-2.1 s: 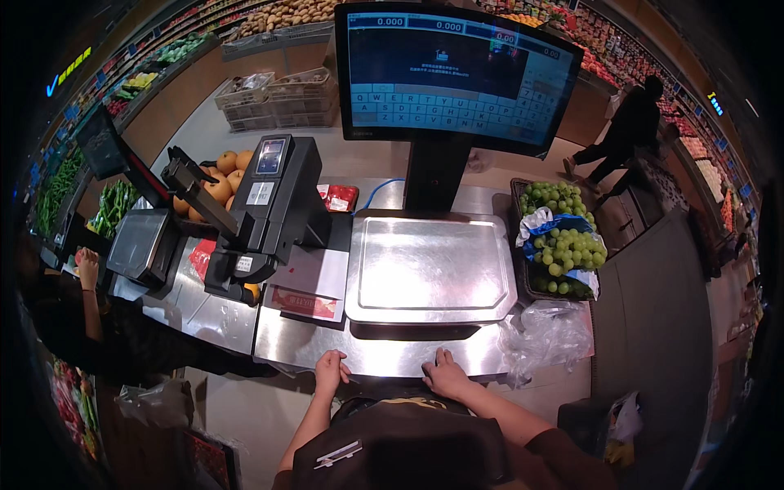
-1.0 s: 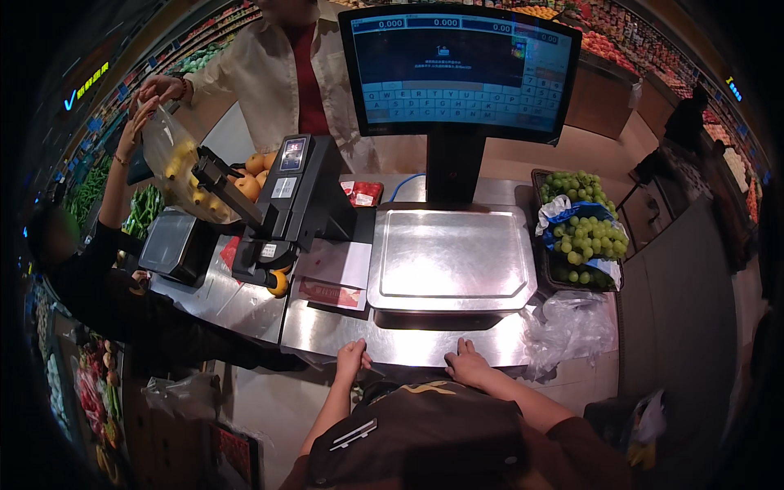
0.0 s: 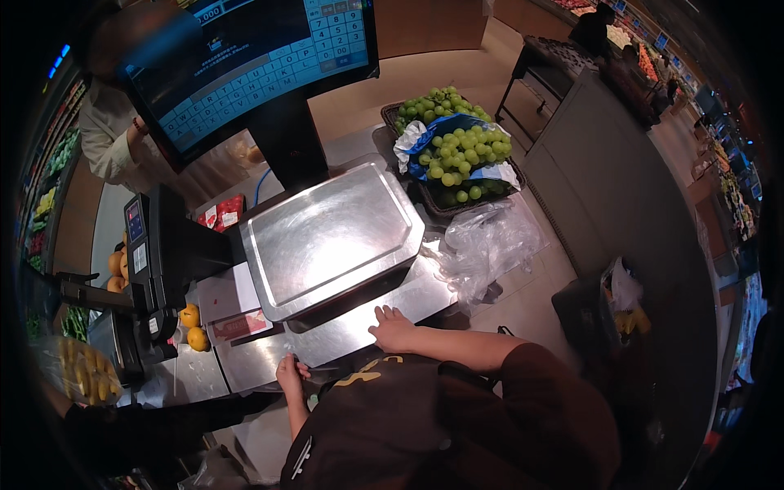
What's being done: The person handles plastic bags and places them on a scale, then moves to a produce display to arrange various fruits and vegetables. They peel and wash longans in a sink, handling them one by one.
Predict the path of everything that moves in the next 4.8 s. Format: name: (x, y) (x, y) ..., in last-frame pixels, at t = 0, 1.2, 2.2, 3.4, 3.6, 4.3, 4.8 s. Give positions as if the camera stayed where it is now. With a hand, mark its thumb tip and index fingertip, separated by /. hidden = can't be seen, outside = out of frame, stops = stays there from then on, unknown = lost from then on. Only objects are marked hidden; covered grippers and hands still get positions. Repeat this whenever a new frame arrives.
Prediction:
left hand: (287, 353)/(298, 364) (359, 349)/(358, 343) (336, 346)/(335, 343) (314, 343)/(324, 343) (315, 343)/(325, 343) (317, 344)/(326, 343) (329, 344)/(335, 346)
right hand: (380, 342)/(375, 331) (461, 246)/(460, 228) (466, 235)/(462, 221) (455, 214)/(457, 213) (451, 208)/(456, 214) (458, 212)/(455, 209) (465, 238)/(464, 225)

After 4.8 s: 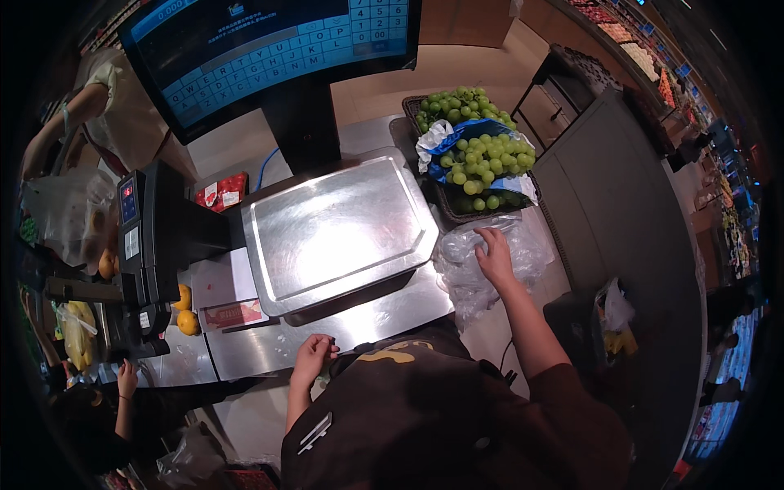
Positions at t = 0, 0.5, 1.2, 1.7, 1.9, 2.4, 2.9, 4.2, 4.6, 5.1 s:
clear plastic bag: (472, 263) (453, 268) (443, 249) (401, 241) (413, 268) (374, 268) (344, 257) (366, 233) (345, 225) (345, 225)
clear plastic bag: hidden hidden hidden hidden hidden hidden hidden (470, 282) (484, 263) (485, 243)
left hand: (325, 339)/(331, 340) (455, 290)/(430, 256) (394, 256)/(413, 240) (414, 258)/(420, 258) (372, 283)/(384, 284) (341, 288)/(349, 292) (236, 261)/(233, 259) (333, 266)/(299, 241) (455, 284)/(440, 249) (475, 271)/(468, 267)
right hand: (477, 247)/(477, 233) (471, 261)/(476, 250) (479, 226)/(464, 233) (442, 287)/(438, 240) (477, 223)/(466, 217) (395, 220)/(394, 202) (432, 124)/(426, 129) (465, 272)/(459, 252) (504, 251)/(501, 239) (502, 240)/(502, 236)

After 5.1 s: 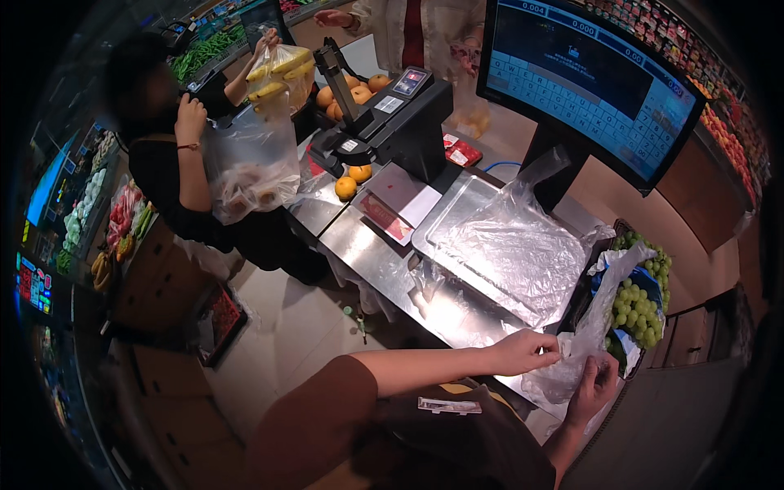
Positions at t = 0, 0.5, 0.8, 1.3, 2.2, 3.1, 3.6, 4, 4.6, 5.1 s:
clear plastic bag: (578, 349) (571, 339) (510, 325) (544, 308) (574, 322) (630, 402) (610, 373) (599, 328) (562, 280) (556, 207)
left hand: (554, 359)/(552, 355) (489, 353)/(492, 354) (460, 298)/(503, 298) (447, 255)/(490, 257) (513, 300)/(515, 294) (572, 335)/(567, 341) (558, 325)/(591, 285) (629, 291)/(620, 302) (574, 195)/(565, 220) (491, 82)/(495, 90)
right hand: (589, 358)/(592, 356) (595, 340)/(589, 331) (541, 325)/(526, 296) (595, 333)/(599, 326) (605, 370)/(604, 363) (695, 416)/(685, 416) (680, 368)/(675, 364) (647, 335)/(646, 331) (631, 299)/(633, 293) (671, 206)/(670, 196)

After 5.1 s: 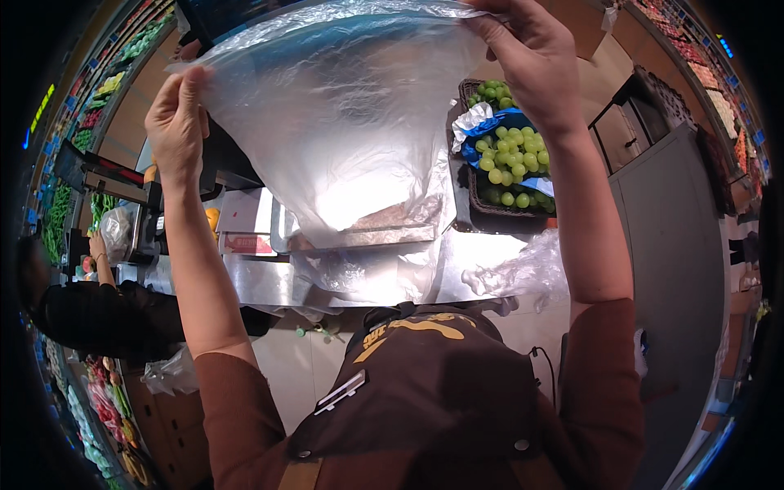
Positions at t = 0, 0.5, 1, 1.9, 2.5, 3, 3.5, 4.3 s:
clear plastic bag: (349, 122) (363, 99) (370, 194) (380, 208) (401, 235) stops
clear plastic bag: (524, 272) (524, 272) (524, 272) (524, 272) (537, 277) (511, 277) (509, 322) (586, 397)
left hand: (195, 76)/(212, 74) (184, 190)/(200, 170) (336, 254)/(330, 238) (365, 312)/(385, 272) (469, 298)/(474, 229) (473, 263)/(471, 247) (460, 222)/(476, 236) (594, 350)/(586, 343)
right hand: (472, 23)/(461, 13) (521, 135)/(521, 111) (415, 273)/(411, 264) (484, 231)/(483, 212) (568, 235)/(555, 229) (578, 287)/(589, 268) (542, 368)/(542, 357) (607, 368)/(599, 366)

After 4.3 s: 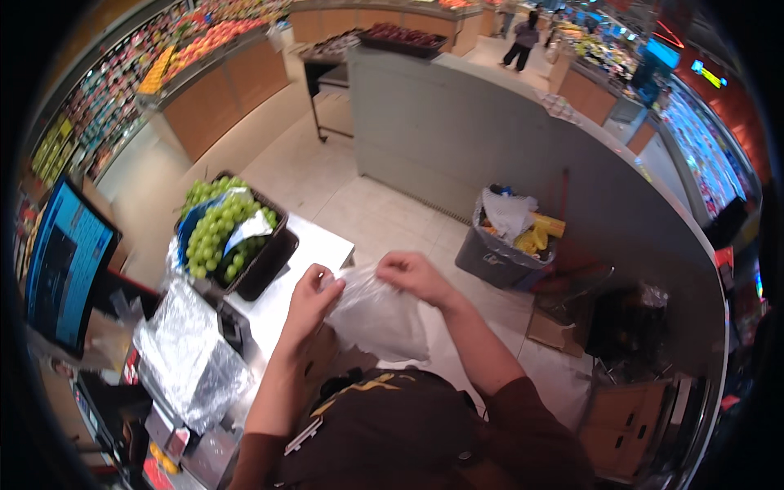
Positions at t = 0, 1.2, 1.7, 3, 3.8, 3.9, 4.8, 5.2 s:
clear plastic bag: (374, 316) (342, 318) (341, 310) (368, 299) (290, 345) (313, 353) (358, 342) (368, 323)
left hand: (344, 283)/(337, 287) (346, 300)/(340, 310) (320, 320)/(339, 326) (357, 314)/(349, 306) (366, 329)/(351, 329) (361, 337)/(350, 333) (303, 377)/(304, 371) (289, 357)/(285, 349)
right hand: (379, 275)/(377, 281) (370, 263)/(379, 267) (425, 229)/(418, 243) (452, 235)/(444, 245) (373, 312)/(369, 303) (374, 302)/(372, 299) (475, 203)/(471, 212) (478, 188)/(475, 193)

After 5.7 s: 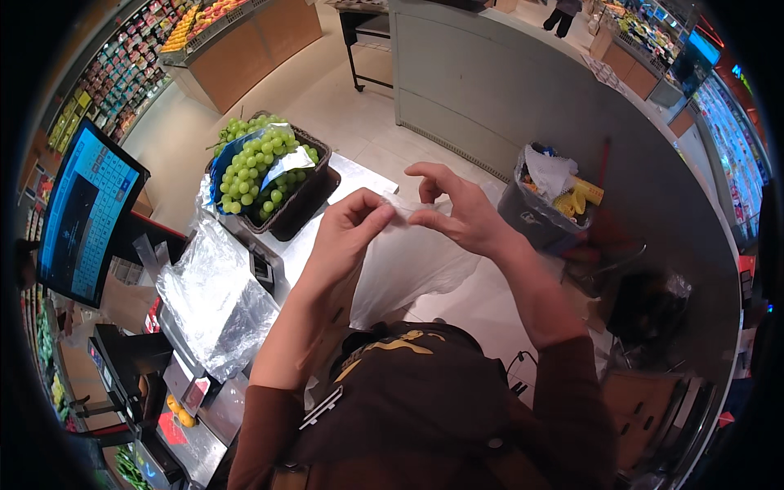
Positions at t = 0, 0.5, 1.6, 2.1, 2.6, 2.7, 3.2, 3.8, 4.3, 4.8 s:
clear plastic bag: (404, 260) (396, 246) (368, 262) (350, 264) (290, 315) (268, 326) (132, 328) (222, 298) (227, 290) (211, 288)
left hand: (389, 209)/(391, 213) (295, 206)/(298, 213) (253, 235)/(252, 232) (278, 220)/(274, 216) (252, 366)/(258, 365) (223, 366)/(230, 365) (145, 395)/(131, 390) (228, 385)/(218, 369) (221, 367)/(227, 369) (220, 363)/(220, 365)
right hand: (414, 211)/(418, 189) (465, 200)/(464, 206) (461, 277)/(452, 268) (470, 211)/(453, 151) (286, 268)/(290, 271) (252, 263)/(256, 267) (171, 272)/(152, 267) (292, 278)/(272, 276) (278, 291)/(295, 288) (251, 272)/(258, 269)

